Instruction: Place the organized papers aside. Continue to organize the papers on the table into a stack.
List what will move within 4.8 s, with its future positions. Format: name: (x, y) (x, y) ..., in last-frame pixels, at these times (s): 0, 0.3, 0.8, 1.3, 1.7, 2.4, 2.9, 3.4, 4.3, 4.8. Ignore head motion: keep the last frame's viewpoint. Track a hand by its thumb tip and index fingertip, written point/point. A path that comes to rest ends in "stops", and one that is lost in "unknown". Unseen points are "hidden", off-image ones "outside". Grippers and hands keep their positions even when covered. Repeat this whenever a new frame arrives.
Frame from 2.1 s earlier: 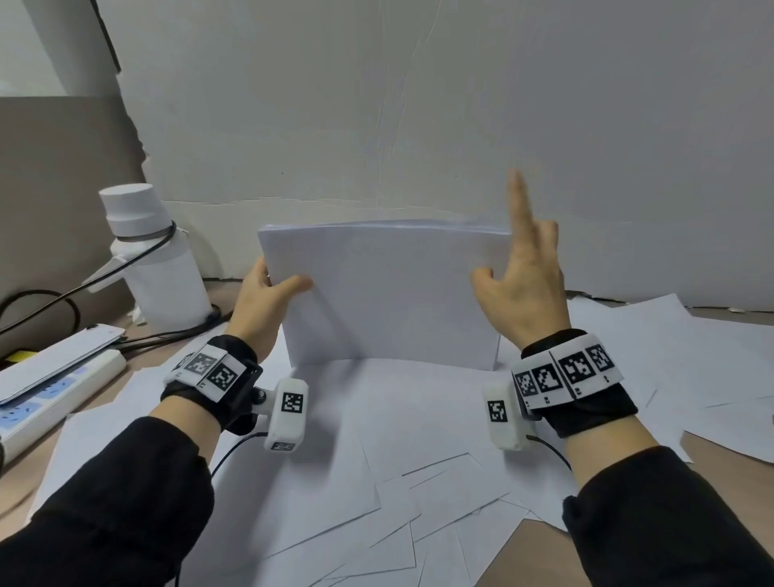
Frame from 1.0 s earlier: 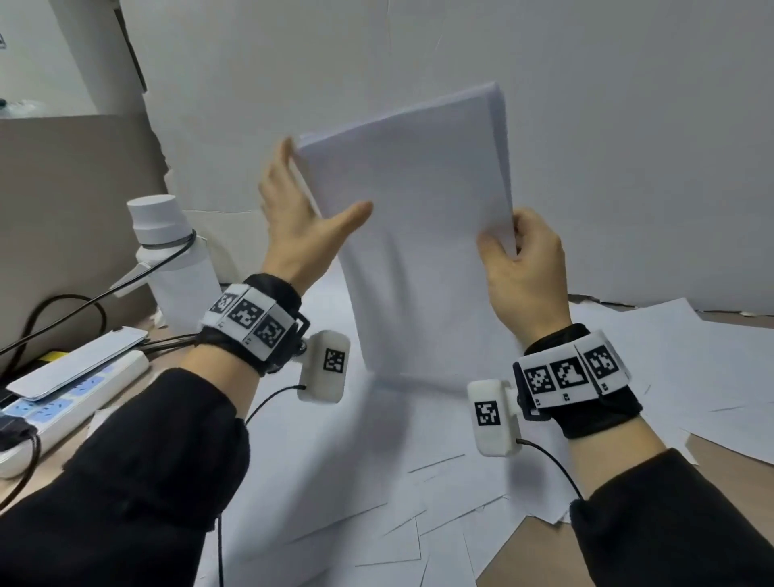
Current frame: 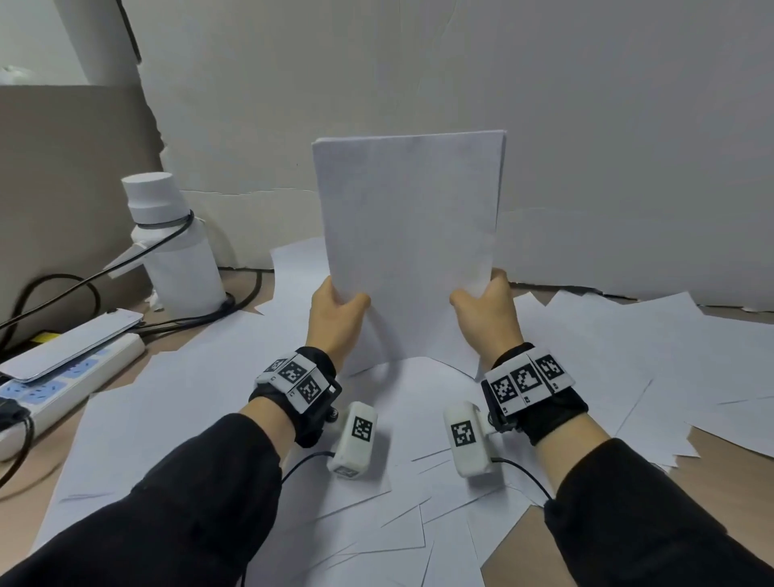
neat stack of white paper: (411, 252) (420, 204) (645, 300) outside outside outside outside stops
fanned bunch of white sheets: hidden hidden hidden hidden hidden hidden hidden (592, 386) (561, 346) (562, 391)
left hand: (362, 301)/(364, 278) (365, 263)/(369, 235) (513, 310)/(516, 291) outside outside outside outside (480, 353)/(456, 338) (419, 364)/(397, 354) (500, 347)/(474, 341)
right hand: (459, 294)/(468, 275) (493, 273)/(499, 260) outside unknown

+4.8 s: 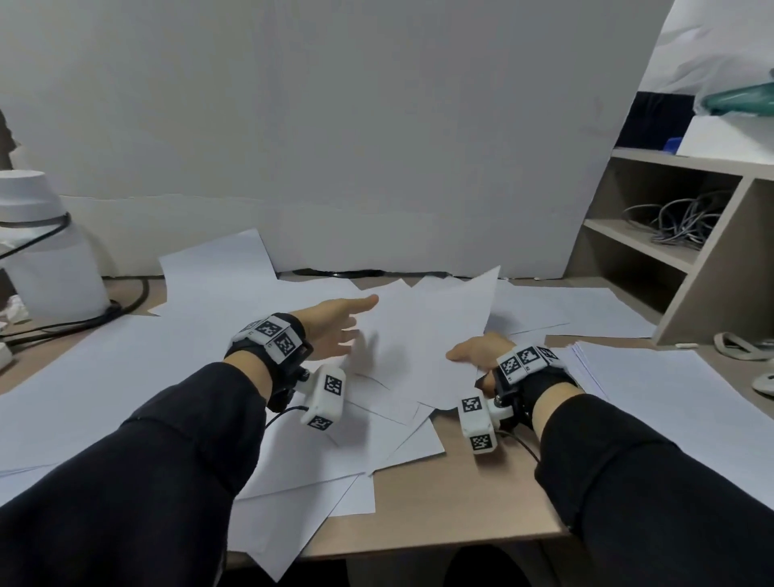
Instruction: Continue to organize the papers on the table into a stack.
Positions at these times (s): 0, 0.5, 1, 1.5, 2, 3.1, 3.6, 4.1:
fanned bunch of white sheets: (423, 333) (477, 275) (595, 173) (452, 281) (434, 260) (351, 271) stops
left hand: (377, 302)/(360, 308) (336, 346)/(310, 332) (387, 284)/(377, 301) (392, 295)/(393, 298) (370, 261)/(398, 268) (331, 311)/(321, 301) (334, 312)/(327, 303) (333, 313)/(326, 304)
right hand: (446, 356)/(455, 361) (550, 275)/(553, 268) (639, 223)/(644, 231) (510, 300)/(509, 290) (487, 296)/(487, 288) (506, 312)/(518, 314) (492, 316)/(500, 315) (457, 321)/(458, 310)

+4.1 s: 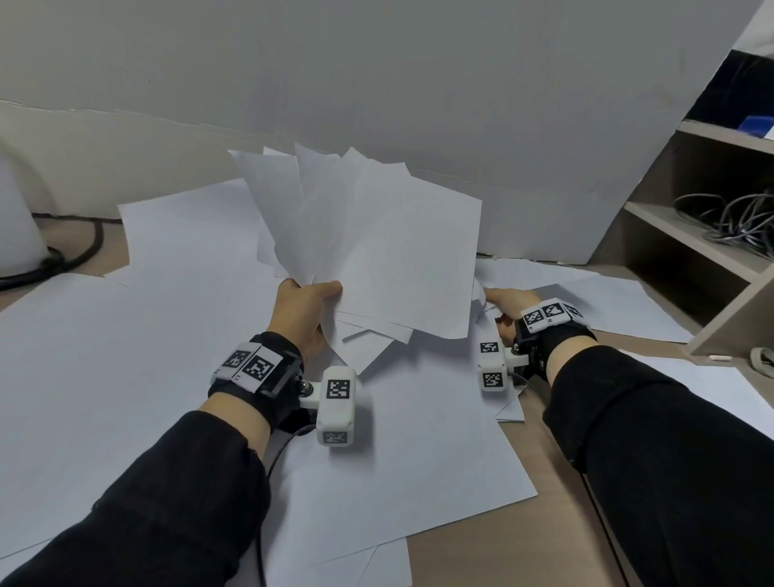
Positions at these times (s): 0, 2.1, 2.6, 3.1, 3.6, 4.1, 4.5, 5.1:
fanned bunch of white sheets: (369, 248) (399, 291) (414, 310) (411, 321) (405, 295) (388, 298) (389, 296) (298, 199)
single white paper sheet: (611, 305) (611, 305) (611, 305) (611, 305) (611, 305) (611, 305) (602, 304) (458, 272)
left hand: (342, 294)/(331, 280) (363, 308)/(372, 305) (348, 313)/(356, 307) (352, 316)/(358, 310) (347, 307)/(351, 282) (334, 309)/(334, 288) (333, 307)/(331, 286) (279, 247)/(257, 251)
right hand: (480, 311)/(479, 296) (496, 302)/(494, 305) (493, 337)/(488, 337) (490, 343)/(486, 339) (527, 302)/(524, 306) (534, 315)/(545, 309) (534, 274)/(558, 291) (466, 265)/(459, 262)

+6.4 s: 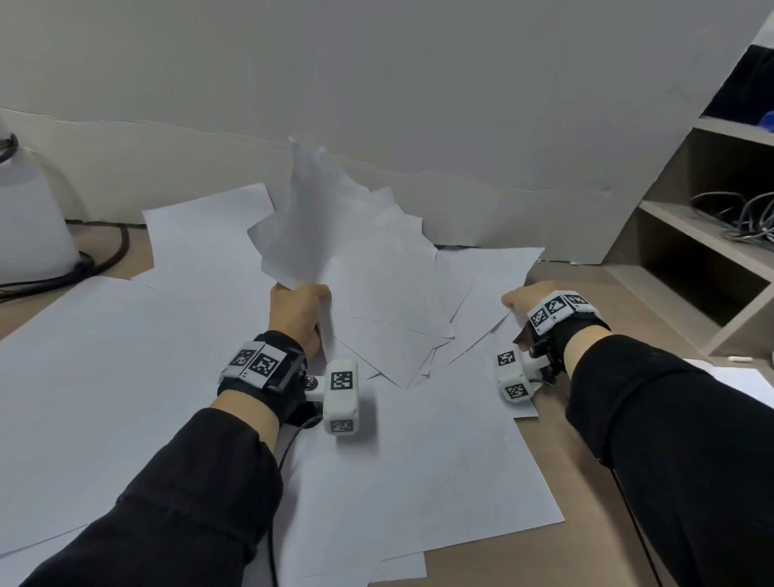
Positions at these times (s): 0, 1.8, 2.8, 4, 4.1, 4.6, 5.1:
fanned bunch of white sheets: (375, 284) (444, 292) (387, 295) (399, 303) (397, 302) (403, 301) (393, 325)
left hand: (326, 302)/(320, 284) (364, 313)/(369, 301) (335, 312)/(334, 296) (341, 302)/(347, 299) (333, 295)/(337, 296) (355, 289)/(359, 293) (333, 313)/(327, 313)
right hand: (509, 310)/(512, 307) (558, 280)/(556, 278) (496, 303)/(497, 305) (498, 318)/(493, 313) (495, 321)/(490, 318) (465, 323)/(456, 311) (507, 302)/(509, 300)

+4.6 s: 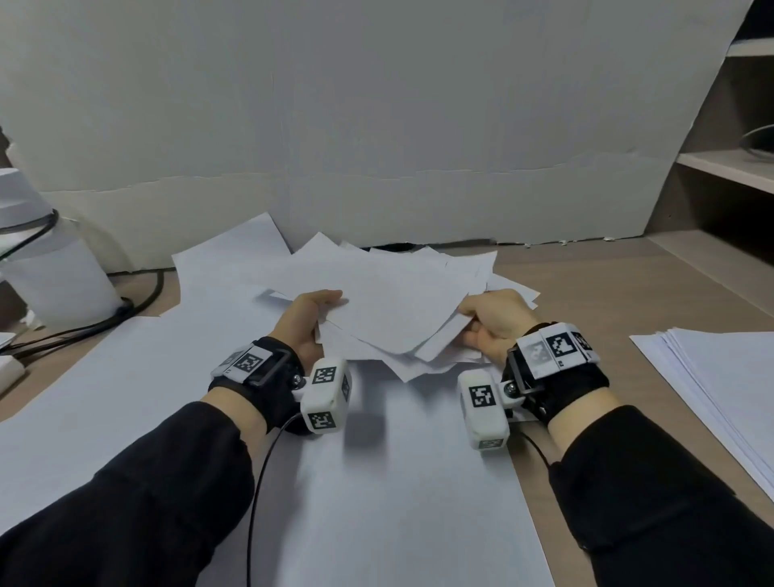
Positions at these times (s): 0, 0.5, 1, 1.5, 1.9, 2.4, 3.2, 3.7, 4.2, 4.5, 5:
fanned bunch of white sheets: (393, 305) (392, 331) (378, 288) (381, 300) (380, 304) (382, 301) (377, 324) (376, 298) (384, 306) (377, 285) (395, 265)
left hand: (344, 299)/(350, 302) (329, 325)/(325, 326) (315, 299)/(309, 279) (316, 301)/(318, 285) (312, 309)/(313, 292) (322, 305)/(330, 310) (326, 321)/(335, 320) (336, 299)/(346, 292) (346, 330)/(343, 321) (334, 320)/(334, 294) (340, 301)/(338, 278)
right hand: (460, 320)/(451, 308) (509, 292)/(515, 289) (502, 297)/(508, 305) (518, 308)/(539, 317) (501, 322)/(512, 321) (505, 275)/(504, 269) (574, 176)/(591, 166) (433, 308)/(435, 296) (394, 343)/(388, 345) (489, 296)/(497, 303) (538, 252)/(561, 253)

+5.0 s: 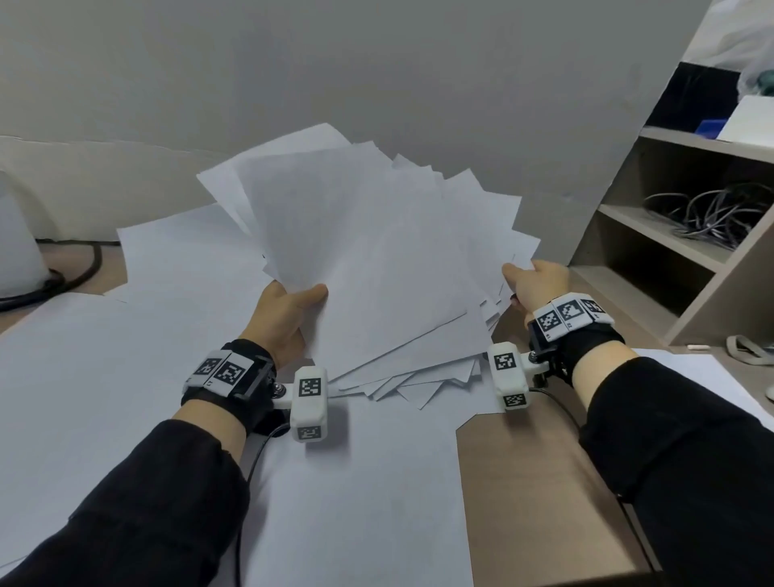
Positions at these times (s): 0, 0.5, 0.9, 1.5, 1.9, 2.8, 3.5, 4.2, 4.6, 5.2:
fanned bunch of white sheets: (381, 266) (379, 262) (369, 251) (368, 307) (383, 282) (379, 313) (368, 314) (372, 305) (382, 302) (370, 300)
left hand: (324, 295)/(322, 273) (324, 293)/(334, 292) (321, 300)/(326, 305) (326, 317)/(330, 313) (333, 279)/(340, 283) (315, 315)/(318, 303) (326, 312)/(330, 313) (318, 313)/(313, 287) (331, 302)/(334, 288) (324, 303)/(320, 287)
right hand: (505, 268)/(526, 272) (503, 208)/(514, 237) (502, 129)/(491, 135) unknown

